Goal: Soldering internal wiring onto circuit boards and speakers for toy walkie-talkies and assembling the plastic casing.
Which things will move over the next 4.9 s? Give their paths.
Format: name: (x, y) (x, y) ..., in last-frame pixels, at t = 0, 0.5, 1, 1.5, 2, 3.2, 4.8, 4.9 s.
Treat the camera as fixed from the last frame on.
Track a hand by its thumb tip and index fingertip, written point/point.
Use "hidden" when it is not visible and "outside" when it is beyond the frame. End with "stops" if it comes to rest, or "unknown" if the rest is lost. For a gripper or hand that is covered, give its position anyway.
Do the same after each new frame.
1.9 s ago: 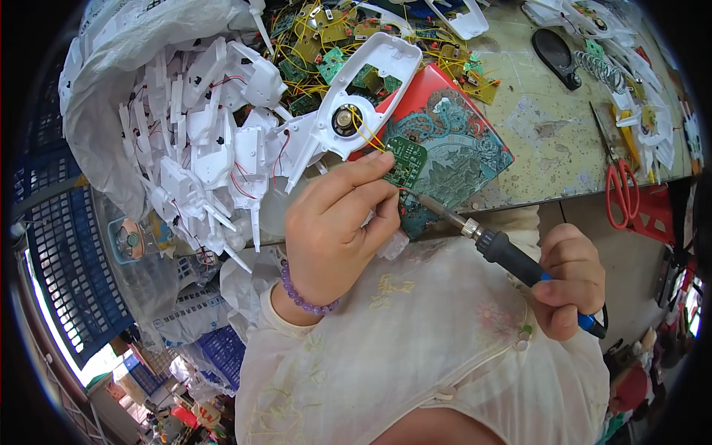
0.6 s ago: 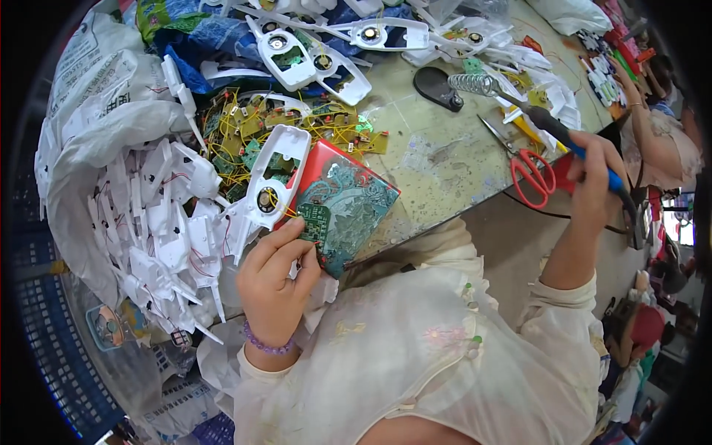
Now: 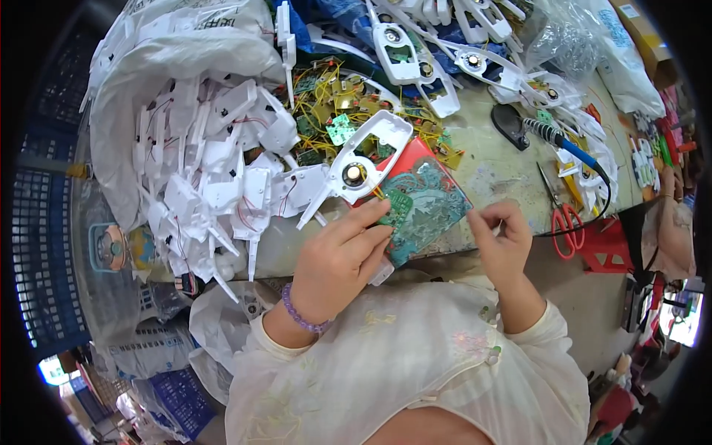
white front casing with speaker: (362, 164) (340, 179) (337, 228) (245, 321) hidden hidden hidden hidden
green circuit board: (395, 207) (383, 221) (292, 305) (252, 341) hidden hidden hidden hidden
white back casing with red wires: (379, 270) (361, 259) (337, 291) hidden hidden hidden hidden hidden
white back casing with red wires: hidden hidden hidden hidden hidden (348, 218) (335, 247) (339, 246)
left hand: (381, 241)/(383, 230) (367, 247)/(348, 235) (338, 272)/(335, 258) (240, 343)/(240, 337) (226, 314)/(222, 303) (300, 222)/(305, 187) (329, 248)/(325, 237) (330, 247)/(328, 235)
right hand: (473, 208)/(481, 205) (401, 180)/(390, 173) (407, 239)/(386, 224) (392, 298)/(370, 289) (415, 280)/(403, 274) (385, 168)/(355, 163) outside outside

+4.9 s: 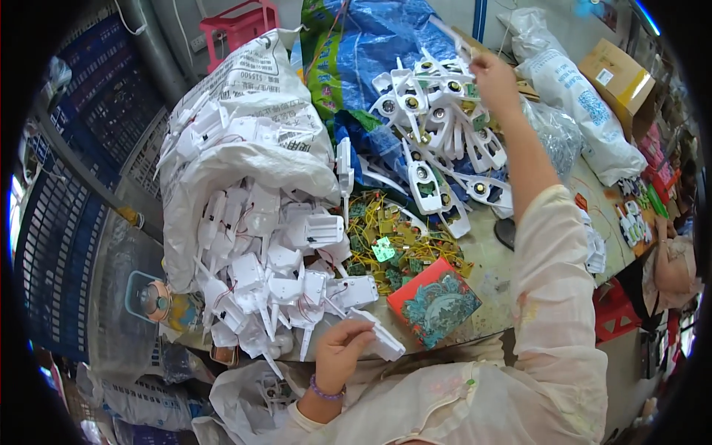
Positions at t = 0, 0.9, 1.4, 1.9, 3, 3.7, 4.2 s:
white front casing with speaker: (463, 47) (439, 298) (435, 275) (424, 270) (429, 276) (407, 289) (417, 279)
green circuit board: hidden (422, 286) (424, 286) (422, 299) (456, 265) (442, 294) (433, 311)
white back casing with red wires: (378, 335) (393, 351) (400, 343) (408, 353) (399, 351) (404, 343) (404, 341)
left hand: (371, 336)/(369, 327) (386, 339)/(388, 332) (405, 325)/(405, 319) (411, 343)/(413, 335) (414, 314)/(415, 306) (396, 324)/(398, 315) (400, 317)/(400, 309)
right hand: (470, 65)/(470, 63) (474, 270)/(455, 267) (466, 273)/(455, 274) (436, 313)/(433, 293) (463, 262)/(455, 259) (442, 300)/(445, 300) (444, 328)/(438, 308)

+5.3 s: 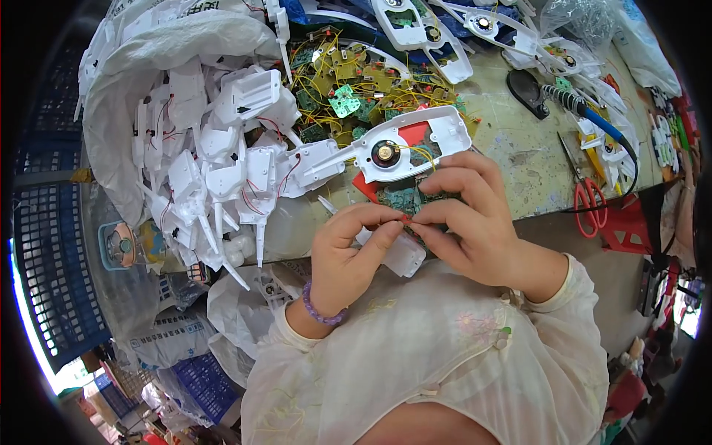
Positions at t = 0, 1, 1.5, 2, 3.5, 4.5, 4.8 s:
blue and black soldering iron: (583, 110) (583, 110) (583, 110) (584, 111) (499, 264) (500, 268) (496, 269)
green circuit board: (429, 198) (436, 190) (435, 175) stops
left hand: (396, 227)/(395, 216) (402, 234)/(404, 217) (407, 210)/(411, 200) stops
right hand: (421, 235)/(423, 215) (441, 203)/(460, 172) (439, 190)/(444, 156) (590, 119)/(606, 121) (523, 316)/(530, 300) (520, 321)/(529, 306) (511, 321)/(521, 307)

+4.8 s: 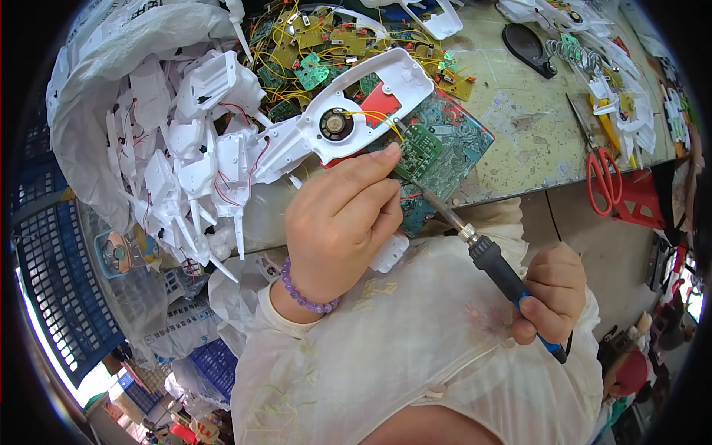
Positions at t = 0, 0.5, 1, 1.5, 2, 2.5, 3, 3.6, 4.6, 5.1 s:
blue and black soldering iron: (494, 264) (495, 269) (504, 123) (455, 113) (460, 112) (458, 114) (457, 113) (454, 107) (526, 228) (521, 231)
left hand: (385, 192)/(389, 182) (384, 192)/(389, 181) (389, 191)/(390, 180) (383, 212)/(392, 194) (383, 226)/(385, 203) (385, 206)/(386, 189) (379, 191)/(391, 174) (380, 193)/(391, 177) unknown
right hand: (512, 320)/(524, 305) (505, 322)/(519, 314) (492, 233)/(521, 169) (431, 211)/(439, 164) (435, 210)/(443, 160) (431, 214)/(445, 159) (430, 217)/(442, 163) (432, 214)/(441, 162) (579, 281)/(553, 246) (569, 284)/(548, 252)

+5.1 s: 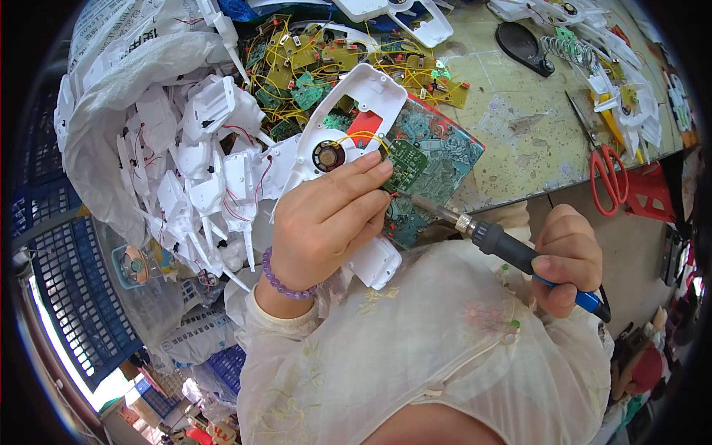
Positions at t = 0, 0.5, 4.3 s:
blue and black soldering iron: (504, 247) hidden (498, 262)

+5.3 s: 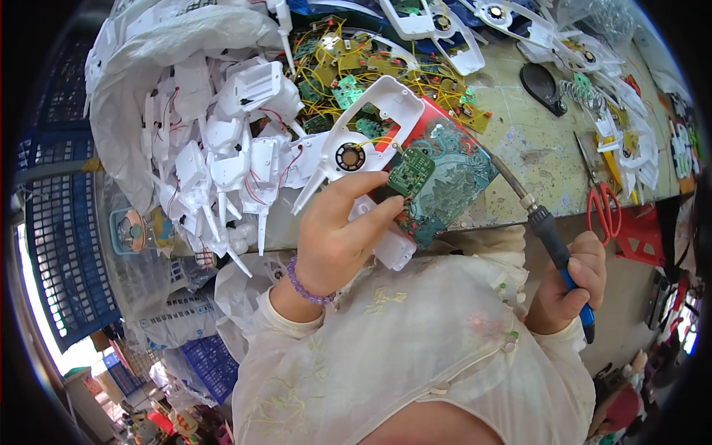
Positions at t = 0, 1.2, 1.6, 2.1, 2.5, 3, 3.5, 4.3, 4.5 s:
blue and black soldering iron: (548, 234) (540, 221) (536, 214) (597, 213) (628, 124) (605, 109) stops
white front casing with speaker: (360, 142) (336, 154) (313, 149) (441, 78) (494, 165) (498, 169) (441, 125) (416, 122) (416, 122)
green circuit board: (411, 172) (350, 165) (313, 164) (438, 126) (462, 163) (461, 170) (429, 168) (426, 172) (420, 175)
white back casing with red wires: (387, 241) (375, 226) (343, 212) (361, 234) (387, 234) (397, 245) (394, 242) (399, 243) (397, 248)
left hand: (381, 219)/(392, 200) (370, 209)/(350, 197) (308, 196)/(305, 186) (409, 172)/(410, 156) (420, 192)/(420, 182) (421, 202)/(422, 191) (413, 203)/(413, 188) (404, 212)/(409, 196) (405, 210)/(415, 195)
right hand: (578, 306)/(573, 262) (589, 272)/(575, 238) (585, 263)/(571, 230) (613, 269)/(608, 239) (644, 128)/(632, 124) (521, 206)/(550, 177) (490, 115)/(485, 94) (449, 184)/(452, 161) (447, 186)/(447, 163)

